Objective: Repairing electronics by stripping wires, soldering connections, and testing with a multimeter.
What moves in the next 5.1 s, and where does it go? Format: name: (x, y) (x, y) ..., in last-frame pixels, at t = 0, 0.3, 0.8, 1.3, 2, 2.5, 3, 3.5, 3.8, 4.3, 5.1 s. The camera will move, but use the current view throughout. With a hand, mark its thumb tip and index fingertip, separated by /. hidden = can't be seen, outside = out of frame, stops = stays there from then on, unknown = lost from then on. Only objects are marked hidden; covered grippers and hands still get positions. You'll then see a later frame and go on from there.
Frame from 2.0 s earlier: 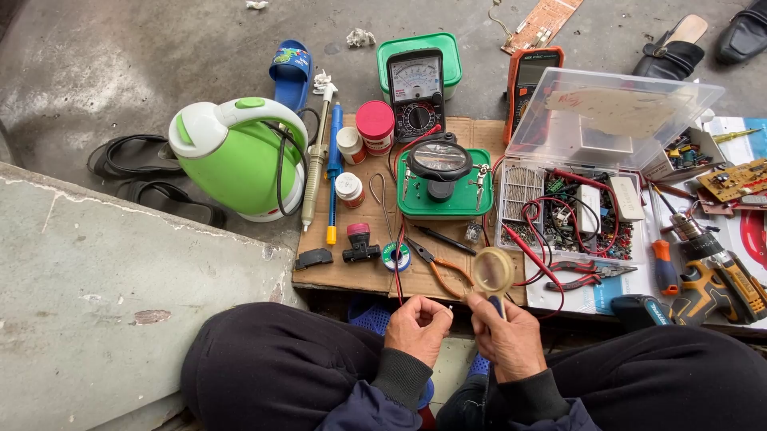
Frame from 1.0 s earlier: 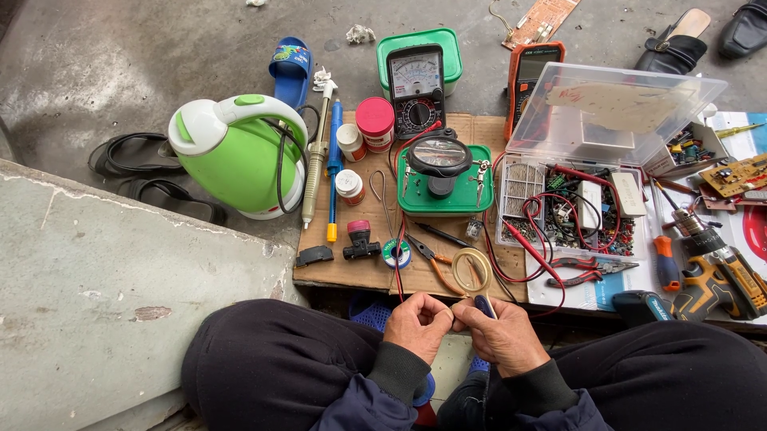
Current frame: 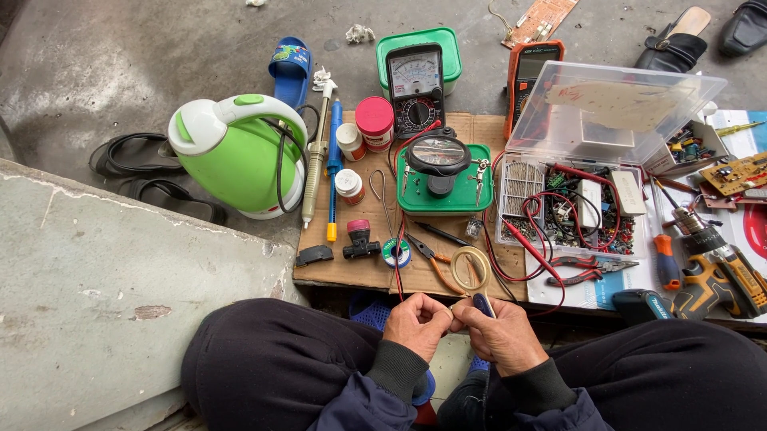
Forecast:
right hand: (456, 311)/(457, 323) (458, 312)/(456, 322) (458, 311)/(456, 319) (458, 314)/(456, 320) (458, 312)/(457, 318) (457, 312)/(456, 321) (458, 309)/(455, 318) (455, 302)/(460, 312) (459, 300)/(467, 319) (459, 302)/(463, 308) (457, 299)/(464, 322)

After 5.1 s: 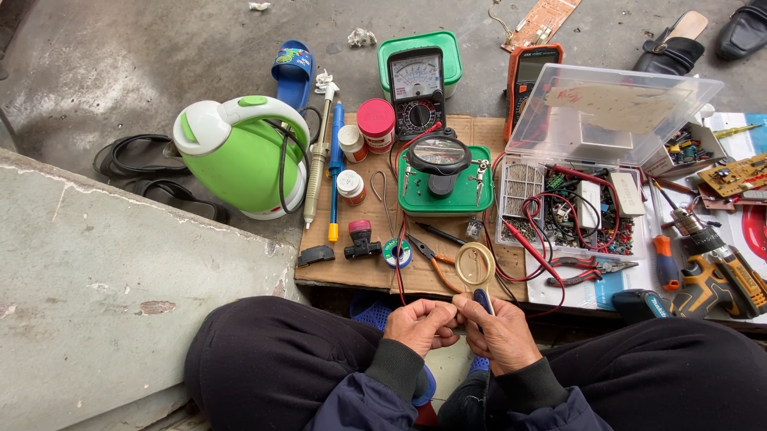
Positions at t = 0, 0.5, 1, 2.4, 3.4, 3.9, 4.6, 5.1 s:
tiny electronic component with wire legs: (458, 314) (455, 309) (452, 310) (447, 297) stops
right hand: (457, 297)/(465, 320) (459, 298)/(459, 318) (452, 298)/(460, 318) (456, 295)/(453, 308) (454, 302)/(455, 297) (455, 300)/(459, 299) (448, 301)/(449, 300) (450, 301)/(455, 302)

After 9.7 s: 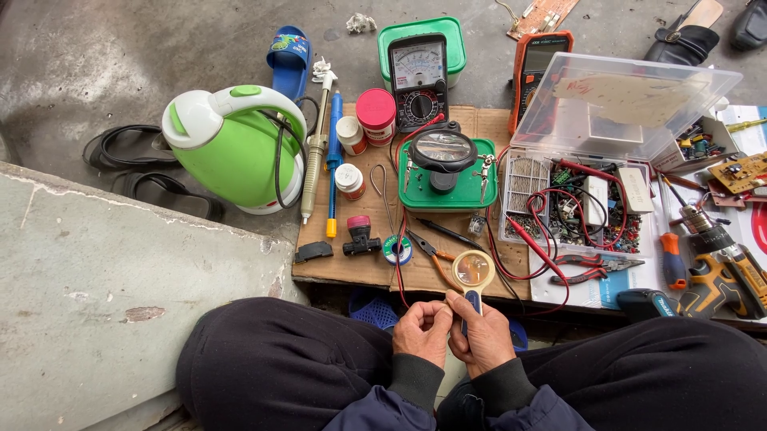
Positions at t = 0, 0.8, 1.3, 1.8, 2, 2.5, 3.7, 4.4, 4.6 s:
handheld magnifying glass with blue handle: (472, 287) (496, 292) (452, 318) stops
right hand: (450, 294)/(454, 316) (501, 291)/(474, 303) (453, 323)/(430, 315) (452, 323)/(431, 309) stops

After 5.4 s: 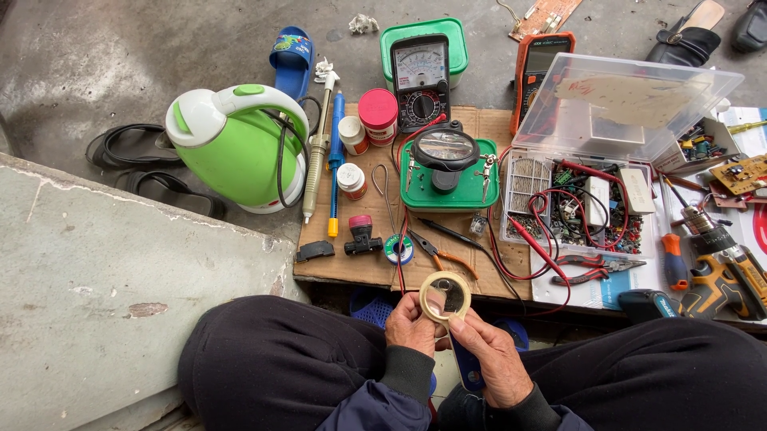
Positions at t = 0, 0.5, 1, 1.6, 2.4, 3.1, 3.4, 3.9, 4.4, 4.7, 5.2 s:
handheld magnifying glass with blue handle: (453, 316) (453, 315) (452, 316) (507, 247) stops
left hand: (439, 296)/(436, 305) (440, 300)/(435, 306) (440, 308)/(434, 306) (447, 233)/(445, 237) (476, 208)/(475, 213) (483, 208)/(481, 214) (483, 207)/(482, 213) (483, 206)/(481, 213) (481, 206)/(480, 212) (480, 206)/(480, 212) (443, 207)/(443, 212)
right hand: (452, 321)/(432, 308) (452, 320)/(432, 308) (452, 321)/(431, 310) (508, 249)/(512, 260) (485, 171)/(503, 197) (485, 173)/(496, 199) (485, 174)/(496, 197) (483, 176)/(491, 199) (483, 173)/(485, 195) (483, 172)/(487, 194) (526, 188)/(512, 200)

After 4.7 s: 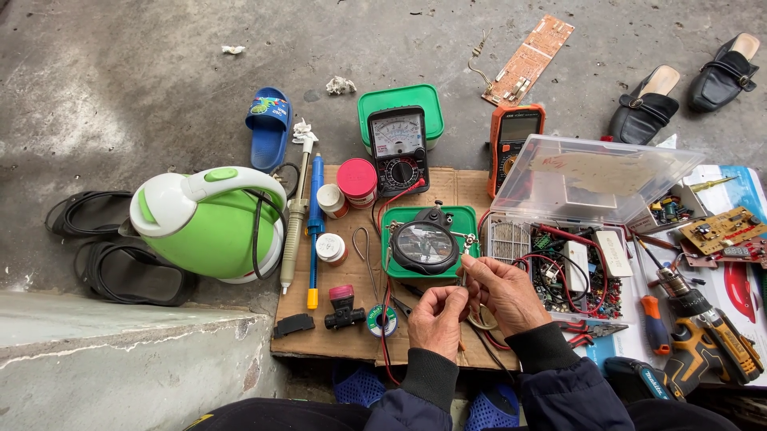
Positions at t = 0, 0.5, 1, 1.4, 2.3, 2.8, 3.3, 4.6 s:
red and black multimeter test leads: (385, 344) (385, 344) (397, 392) (391, 381) (460, 424) (504, 421) (544, 379) (509, 337)
left hand: (462, 290)/(462, 295) (425, 296)/(425, 299) (236, 360)/(268, 396) (313, 359)/(314, 339) (446, 403)/(451, 386) (397, 378)/(419, 371) (411, 384)/(395, 354) (442, 296)/(447, 291)
right hand: (463, 258)/(469, 281) (508, 273)/(494, 282) (405, 363)/(411, 370) (387, 391)/(391, 390) unknown

